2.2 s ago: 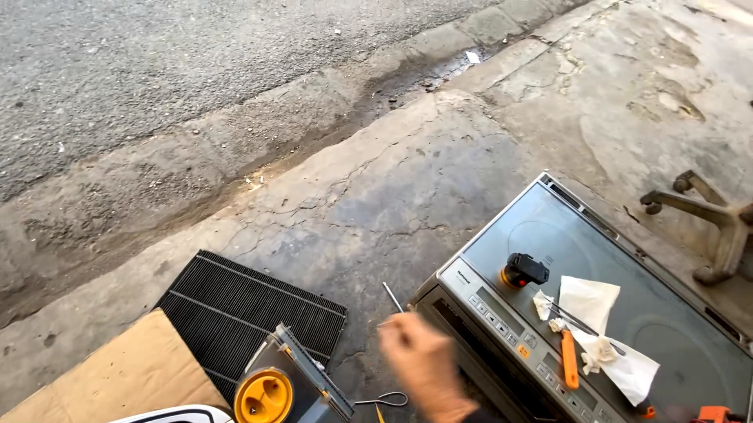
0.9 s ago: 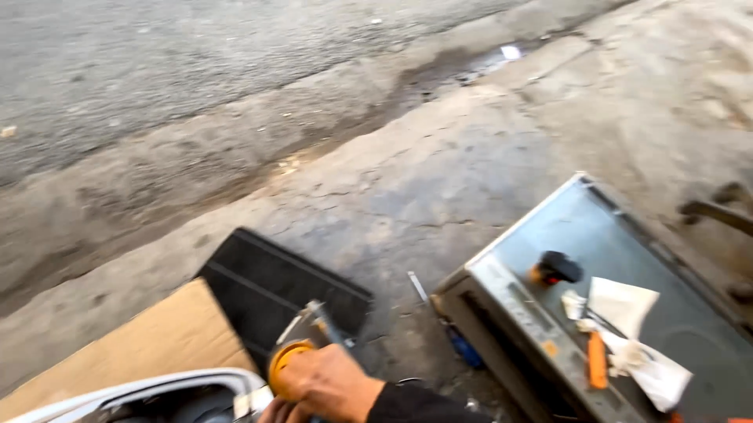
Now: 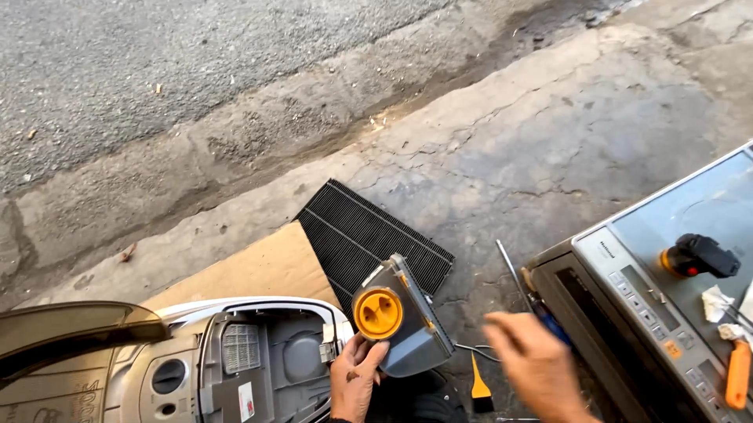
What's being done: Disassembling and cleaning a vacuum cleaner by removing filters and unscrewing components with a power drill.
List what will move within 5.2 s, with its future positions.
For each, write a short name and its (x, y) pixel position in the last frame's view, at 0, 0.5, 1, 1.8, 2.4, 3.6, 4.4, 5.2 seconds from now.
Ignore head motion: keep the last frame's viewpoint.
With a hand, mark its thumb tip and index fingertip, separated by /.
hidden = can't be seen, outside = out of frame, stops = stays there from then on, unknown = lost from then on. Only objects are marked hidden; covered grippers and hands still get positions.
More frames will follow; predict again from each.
clear grey plastic dust container: (406, 327) (387, 308) (394, 324) (394, 326) (388, 323) (399, 325) (399, 329) (394, 323)
orange cone filter: (378, 313) (405, 293) (412, 301) (413, 303) (409, 303) (410, 309) (485, 313) (498, 290)
left hand: (383, 342)/(373, 329) (398, 326)/(391, 316) (402, 331)/(393, 320) (413, 346)/(384, 300) (407, 345)/(383, 301) (402, 352)/(376, 288) (402, 346)/(359, 293) (399, 352)/(351, 306)
right hand: (491, 334)/(490, 320) (417, 326)/(417, 273) (431, 307)/(428, 291) (418, 307)/(419, 313) (417, 307)/(422, 313) (417, 314)/(422, 322) (510, 323)/(507, 331) (515, 300)/(505, 303)

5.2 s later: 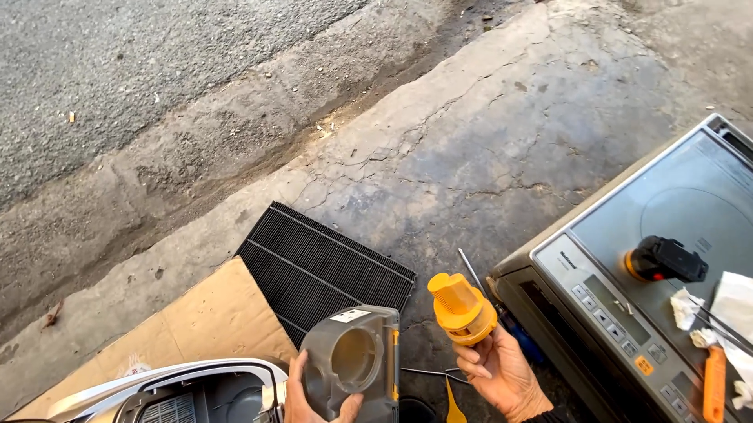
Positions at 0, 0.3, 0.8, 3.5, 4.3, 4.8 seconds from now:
clear grey plastic dust container: (353, 364) (351, 360) (345, 359) (355, 319) (319, 182) (348, 183)
orange cone filter: (462, 309) (443, 276) (439, 254) stops
left hand: (361, 398)/(302, 353) (360, 399)/(305, 371) (332, 393)/(328, 402) (351, 341)/(336, 337) (358, 186)/(345, 149) (314, 157)/(292, 150)
right hand: (482, 317)/(472, 322) (458, 290)/(455, 294) (447, 284)/(452, 279) (397, 357)/(384, 326) (383, 197)/(366, 200) (395, 204)/(387, 220)

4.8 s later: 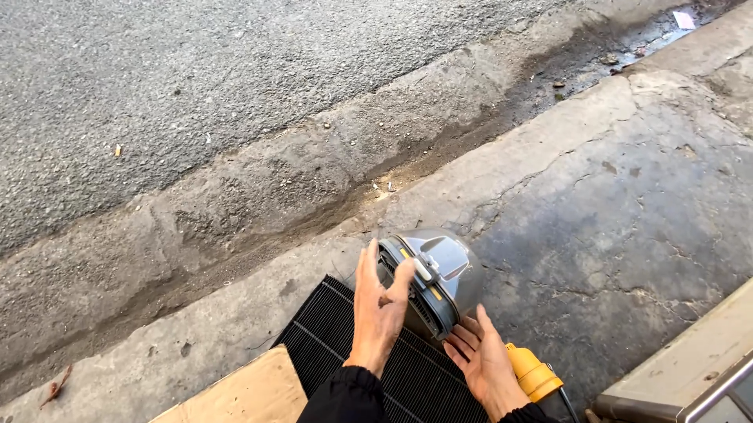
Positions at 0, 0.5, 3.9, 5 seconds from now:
clear grey plastic dust container: (431, 280) (431, 270) outside outside
left hand: (412, 264)/(372, 238) (434, 275)/(411, 235) outside/(248, 412) outside/(246, 421)
right hand: (479, 305)/(460, 316) (467, 289)/(450, 296) outside (309, 416)/(302, 422)

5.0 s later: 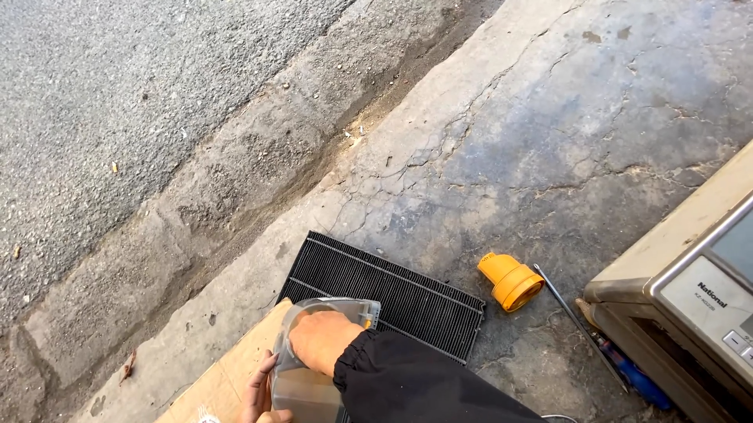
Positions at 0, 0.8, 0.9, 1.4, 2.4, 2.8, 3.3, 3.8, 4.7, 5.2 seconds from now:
small yellow-handled brush: hidden hidden hidden hidden hidden hidden hidden outside outside (303, 359)
left hand: (290, 415)/(272, 360) (290, 416)/(272, 361) (290, 416)/(272, 358) (287, 416)/(271, 360) (286, 416)/(273, 359) (286, 417)/(274, 359) (289, 417)/(276, 359) (281, 419)/(274, 358) (312, 386)/(280, 345) (301, 393)/(270, 349)
right hand: (314, 347)/(310, 353) (312, 347)/(308, 352) (313, 346)/(309, 350) (311, 347)/(305, 351) (305, 344)/(297, 347) (305, 343)/(296, 348) (311, 344)/(301, 347) (425, 299)/(430, 307) outside (323, 354)/(318, 351)

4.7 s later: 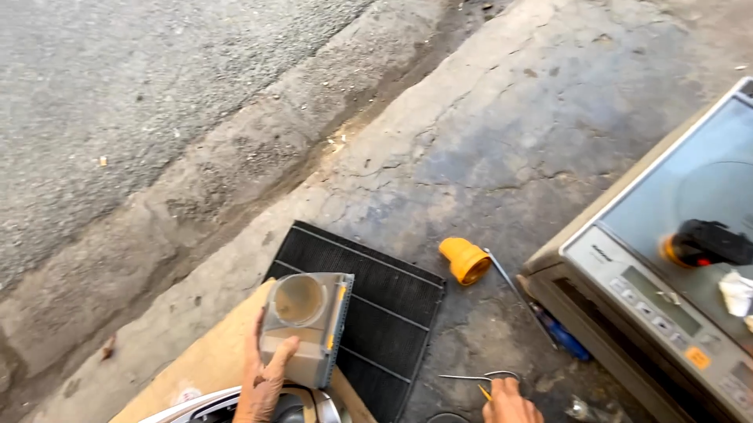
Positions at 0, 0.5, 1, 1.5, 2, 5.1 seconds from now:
clear grey plastic dust container: (305, 328) (296, 340) (297, 345) (301, 342) (303, 342) (336, 327)
small yellow-handled brush: (485, 394) (288, 298) hidden hidden hidden (550, 402)
left hand: (291, 339)/(263, 310) (281, 346)/(254, 314) (272, 341)/(250, 312) (277, 341)/(253, 312) (279, 340)/(255, 311) (330, 355)/(278, 324)
right hand: (489, 403)/(497, 393) (304, 301)/(299, 300) (294, 313)/(287, 315) stops

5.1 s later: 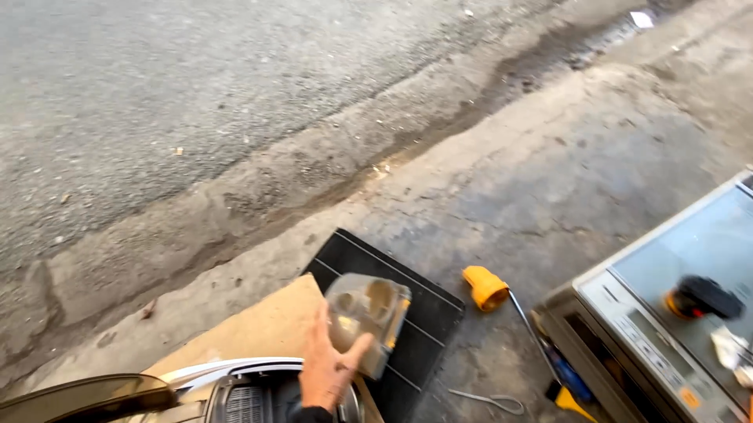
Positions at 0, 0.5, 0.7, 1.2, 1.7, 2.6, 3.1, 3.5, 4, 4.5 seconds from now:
clear grey plastic dust container: (366, 321) (370, 318) (375, 318) (371, 316) (367, 313) (353, 298) (390, 312) (391, 305) stops
orange cone filter: (485, 288) (485, 288) (485, 288) (485, 288) (485, 288) (485, 288) (485, 288) (485, 288) (485, 272) (385, 189)
metal air blow gun: hidden hidden hidden (390, 313) (437, 325) hidden hidden (560, 373) (558, 302) (554, 188)
left hand: (368, 335)/(324, 301) (396, 354)/(343, 311) (393, 353)/(343, 308) (386, 345)/(338, 301) (382, 332)/(328, 295) (349, 297)/(314, 283) (423, 345)/(381, 295) (488, 295)/(464, 300) (505, 275)/(476, 278) (391, 227)/(362, 182)

